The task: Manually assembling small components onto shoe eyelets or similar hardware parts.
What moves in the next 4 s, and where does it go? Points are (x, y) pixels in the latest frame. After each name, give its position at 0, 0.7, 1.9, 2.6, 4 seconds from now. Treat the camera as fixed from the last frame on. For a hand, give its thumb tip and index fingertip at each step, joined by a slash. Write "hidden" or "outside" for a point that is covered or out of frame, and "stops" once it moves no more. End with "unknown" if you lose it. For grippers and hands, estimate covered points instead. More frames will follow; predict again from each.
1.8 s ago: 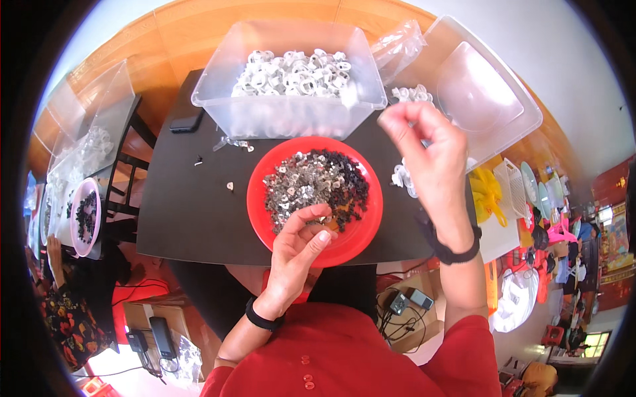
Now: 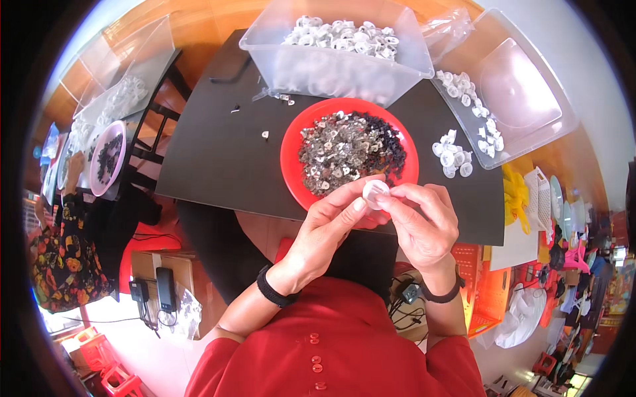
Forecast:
white round plastic cap: (376, 194) (351, 222) (343, 221) (339, 213) (365, 204)
left hand: (360, 198)/(376, 178) (338, 227)/(346, 194) (332, 226)/(341, 202) (331, 220)/(338, 196) (354, 202)/(369, 193)
right hand: (395, 204)/(384, 194) (352, 238)/(355, 206) (404, 179)/(394, 175) (380, 173)/(379, 167) (390, 173)/(391, 173)

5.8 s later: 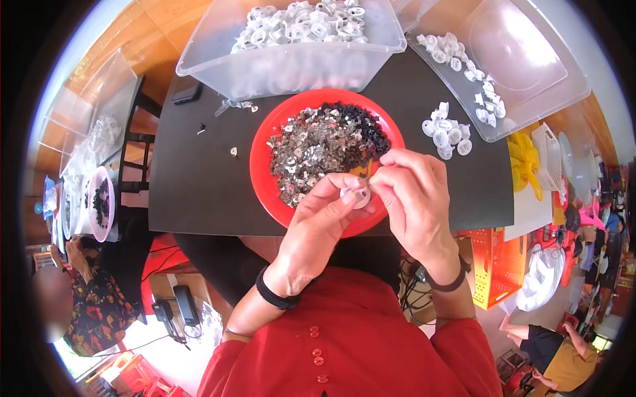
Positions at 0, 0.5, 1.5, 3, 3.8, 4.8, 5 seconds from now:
white round plastic cap: (357, 196) (363, 193) (360, 195) (339, 173) (328, 177) (322, 189) (322, 186)
left hand: (347, 197)/(355, 192) (363, 209)/(364, 171) (366, 215)/(358, 180) (323, 177)/(328, 153) (311, 182)/(317, 156) (312, 190)/(322, 169) (316, 189)/(322, 167)
right hand: (378, 187)/(379, 182) (378, 192)/(383, 185) (376, 202)/(372, 194) (363, 186)/(370, 182) (354, 197)/(363, 185) (397, 173)/(393, 160) (399, 172)/(398, 167)

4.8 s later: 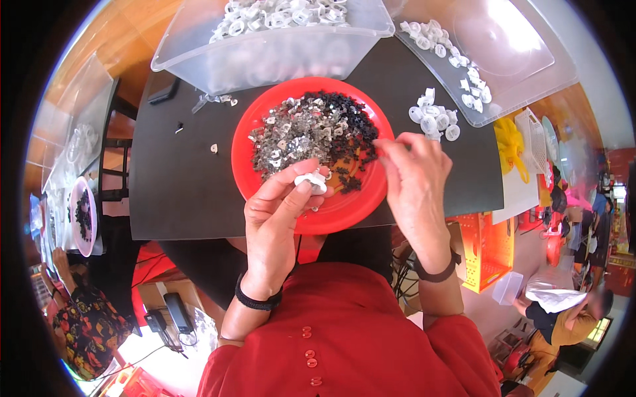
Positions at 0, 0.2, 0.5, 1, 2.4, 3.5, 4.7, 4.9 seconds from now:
white round plastic cap: (311, 183) (310, 179) (308, 170) (303, 168) hidden (347, 188) (336, 200) (339, 198)
small black plastic pin: hidden hidden hidden (362, 167) hidden (354, 185) hidden hidden
left hand: (300, 184)/(310, 161) (304, 183)/(310, 159) (308, 181)/(307, 150) (297, 177)/(302, 148) (306, 190)/(317, 186) (343, 187)/(352, 186) (328, 191)/(335, 190) (322, 190)/(330, 183)
right hand: (386, 161)/(383, 148) (389, 161)/(388, 155) (378, 168)/(377, 165) (373, 167)/(373, 165) (339, 203)/(338, 190) (370, 186)/(366, 178) (359, 209)/(366, 205) (361, 209)/(364, 203)

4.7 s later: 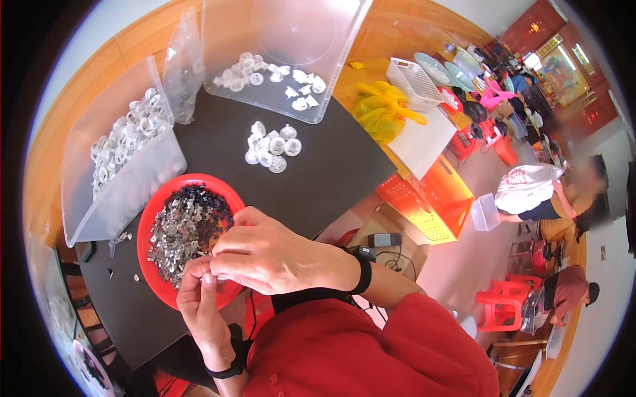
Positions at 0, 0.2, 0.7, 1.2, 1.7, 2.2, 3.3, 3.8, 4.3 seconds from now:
white round plastic cap: (211, 277) (212, 274) (214, 267) (216, 260) (229, 252) (225, 259) (140, 177) hidden hidden
small black plastic pin: hidden hidden hidden hidden (229, 248) (226, 264) hidden hidden hidden
left hand: (208, 272)/(214, 266) (205, 273)/(210, 263) (196, 274)/(201, 258) (215, 267)/(213, 241) (218, 263)/(219, 235) (221, 269)/(219, 245) (209, 267)/(212, 248) (196, 310)/(199, 304) unknown
right hand: (224, 276)/(224, 271) (223, 276)/(221, 271) (222, 273)/(233, 266) (228, 255)/(228, 251) (241, 249)/(237, 243) (236, 262)/(229, 261) (160, 157)/(166, 148) (276, 144)/(280, 136) (269, 162)/(275, 158)

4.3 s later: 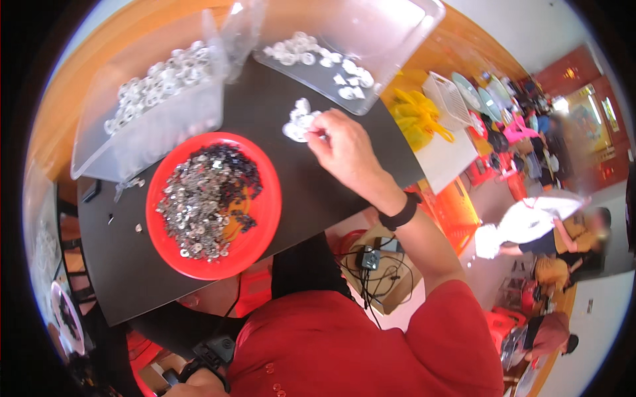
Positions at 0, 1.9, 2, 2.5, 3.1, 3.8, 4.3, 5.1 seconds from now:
white round plastic cap: (311, 133) (296, 161) (296, 163) (324, 170) (291, 240) (252, 268) (232, 267) (233, 269)
right hand: (309, 138)/(316, 136) (305, 168)/(310, 164) (305, 168)/(310, 165) (334, 176)/(331, 178) (304, 233)/(309, 234) (284, 186)/(285, 182) (265, 179)/(265, 178) (238, 162)/(236, 163)

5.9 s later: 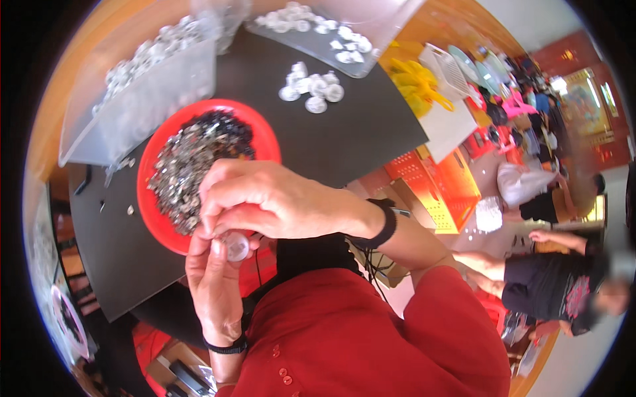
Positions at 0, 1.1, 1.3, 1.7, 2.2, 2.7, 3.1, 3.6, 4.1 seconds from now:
white round plastic cap: (235, 246) (237, 212) (230, 209) (229, 207) (228, 206) (228, 208) (235, 205) (234, 200) (231, 200)
left hand: (211, 241)/(218, 220) (222, 222)/(225, 191) (225, 220)/(217, 186) (230, 222)/(216, 186) (228, 223)/(216, 187) (223, 215)/(221, 185) (229, 213)/(229, 189) stops
right hand: (222, 229)/(218, 227) (250, 205)/(251, 198) (247, 210)/(249, 200) (243, 209)/(242, 203) (244, 201)/(240, 190) (239, 202)/(240, 196) (245, 197)/(244, 191) (248, 195)/(248, 189) (240, 205)/(241, 198)

